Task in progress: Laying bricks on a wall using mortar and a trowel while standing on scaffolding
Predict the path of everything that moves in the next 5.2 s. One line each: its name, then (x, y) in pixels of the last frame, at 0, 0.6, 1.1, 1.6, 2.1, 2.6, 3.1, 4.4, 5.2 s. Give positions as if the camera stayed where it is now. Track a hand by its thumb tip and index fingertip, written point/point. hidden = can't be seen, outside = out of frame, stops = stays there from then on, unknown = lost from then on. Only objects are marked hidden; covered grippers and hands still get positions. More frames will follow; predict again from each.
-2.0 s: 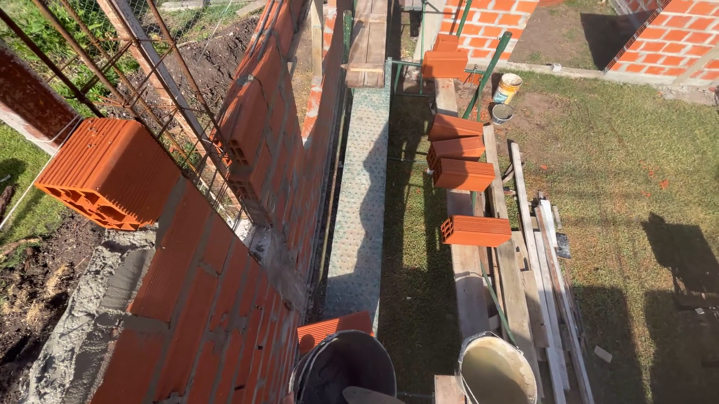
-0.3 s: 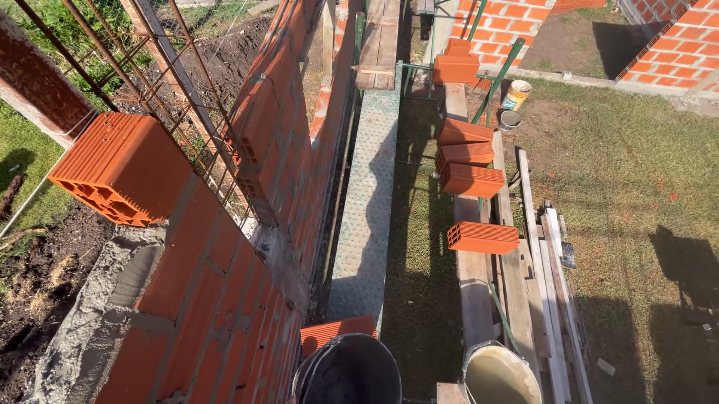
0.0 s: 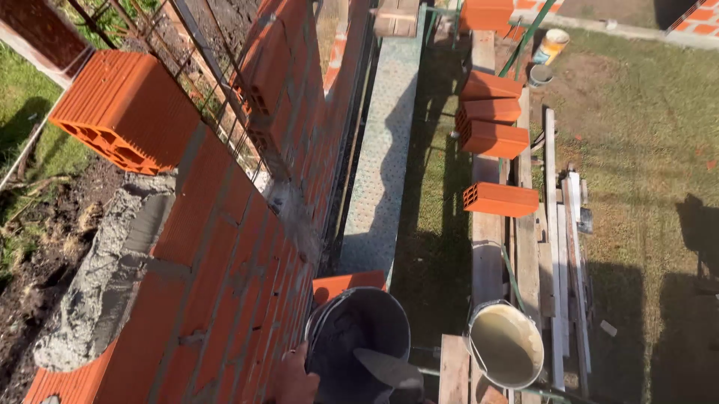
steel trowel with wooden handle: (393, 374) (411, 357) (374, 360) (359, 353) (373, 365) (387, 337) (412, 337) (390, 387) (363, 382)
black mortar bucket: (358, 346) (369, 340) (368, 336) (369, 342) (362, 342) (362, 343) (365, 349) (381, 358) (381, 344)
left hand: (315, 373)/(304, 343) (313, 381)/(316, 344) (315, 381)/(317, 342) (325, 386)/(327, 344) (320, 388)/(319, 347) (324, 389)/(326, 344) (327, 396)/(330, 350) outside/(338, 363) (331, 362)/(337, 328)
right hand: (430, 398)/outside (401, 344)/(401, 350) (400, 387)/(409, 390) (375, 380)/(382, 382) (393, 380)/(404, 396) (393, 354)/(401, 362) (417, 366)/(435, 375) (404, 399)/outside outside

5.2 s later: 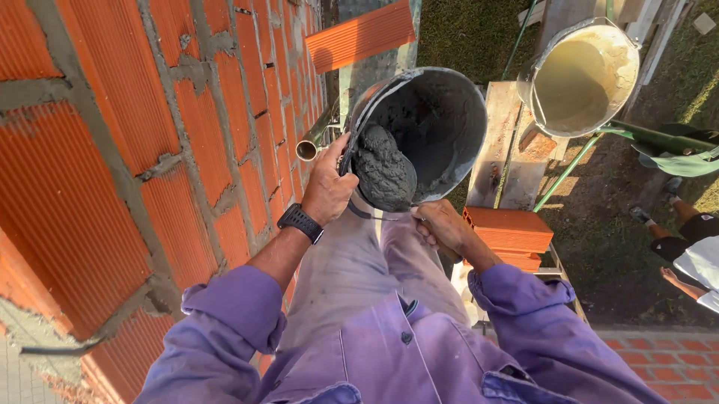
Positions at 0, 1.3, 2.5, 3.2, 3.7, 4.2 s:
steel trowel with wooden handle: (395, 189) (407, 118) (409, 120) (420, 129) (409, 87) (375, 105)
black mortar bucket: (416, 137) (381, 106) stops
hollow orange clay brick: (359, 36) (364, 36) (336, 15) (300, 85) (310, 102) (315, 103)
left hand: (349, 177)/(350, 129) (395, 48)/(378, 5) (335, 27)/outside (298, 123)/(263, 58) (308, 142)/(298, 83) (319, 139)/(306, 76)
right hand: (414, 213)/(414, 227) (412, 137)/(410, 150) (417, 140)/(417, 154) (435, 158)/(435, 175) (418, 131)/(420, 151) (380, 139)/(387, 136)

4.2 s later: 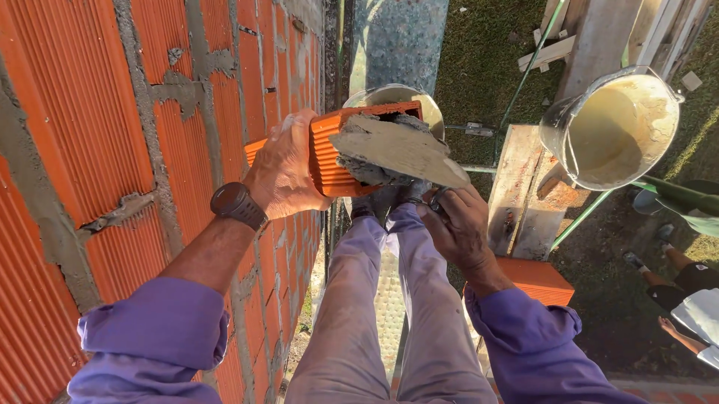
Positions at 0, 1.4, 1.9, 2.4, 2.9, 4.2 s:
steel trowel with wooden handle: (410, 159) (379, 158) (407, 198) (467, 132) (560, 121) hidden
hollow orange clay brick: (331, 151) (332, 126) (321, 117) (304, 143) outside outside
left hand: (330, 196)/(319, 116) (334, 183)/(290, 111) (326, 171)/(270, 105) (316, 209)/(247, 135) outside/(81, 378) outside
right hand: (415, 205)/(424, 200) (393, 204)/(390, 224) (427, 224)/(435, 247) (414, 186)/(408, 188) (448, 207)/(426, 197) unknown

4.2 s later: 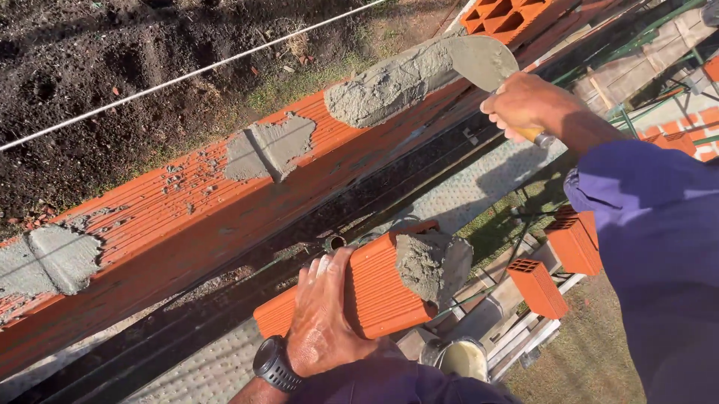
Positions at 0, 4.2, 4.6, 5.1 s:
hollow orange clay brick: (357, 286) (453, 48) (439, 49) (448, 46)
left hand: (389, 338)/(355, 252) (493, 49)/outside (479, 50)/(460, 26) (490, 51)/outside

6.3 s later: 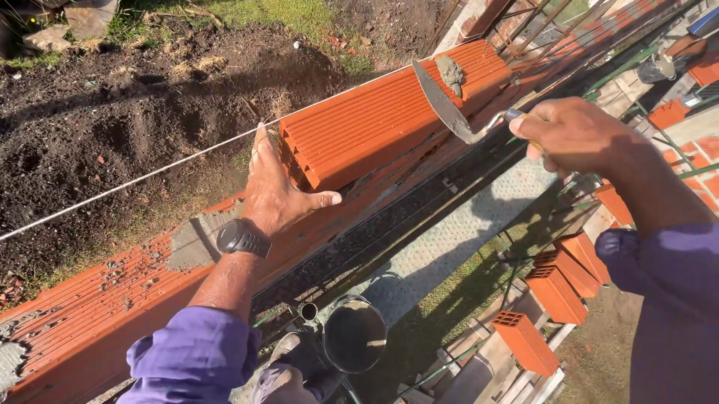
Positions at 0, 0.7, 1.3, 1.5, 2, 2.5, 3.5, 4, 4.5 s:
steel trowel with wooden handle: (458, 118) (481, 84) (440, 66) (433, 78) (465, 109) (374, 223) (475, 268) (393, 228) (397, 185)
hollow orange clay brick: (368, 126) (366, 121) (365, 122) (361, 127) (363, 128) (353, 142) (371, 137) (369, 138) (363, 140)
left hand: (338, 200)/(264, 132) (344, 186)/(283, 128) (342, 189)/(287, 132) (342, 187)/(276, 125) (340, 188)/(285, 136) (329, 193)/(276, 126) (343, 200)/(311, 130) stops
right hand: (516, 125)/(526, 147) (529, 126)/(525, 144) (479, 91)/(477, 114) (468, 101)/(470, 124) (479, 156)/(490, 143) (351, 259)/(343, 271) (438, 246)/(431, 251) (369, 256)/(362, 261) (394, 209)/(381, 221)

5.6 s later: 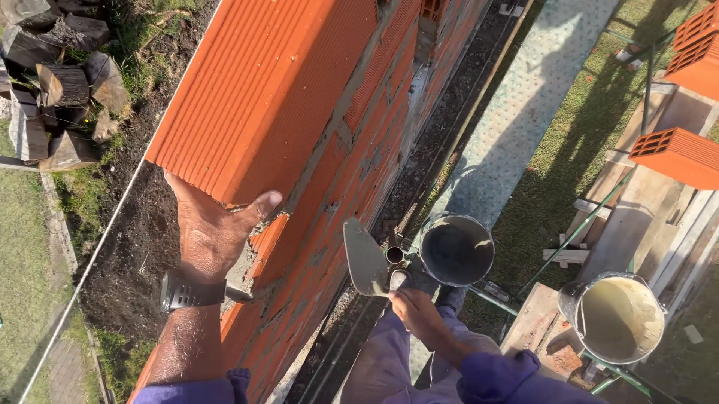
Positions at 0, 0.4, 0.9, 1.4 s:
steel trowel with wooden handle: (370, 269) (425, 79) (373, 110) (312, 220)
hollow orange clay brick: (261, 99) (250, 111) stops
left hand: (276, 194)/(189, 142) (278, 271)/(186, 218) outside/(331, 381) (352, 402)/(337, 376)
right hand: (391, 294)/(403, 316) (395, 130)/(391, 145) (352, 165)/(358, 177) (305, 283)/(313, 301)

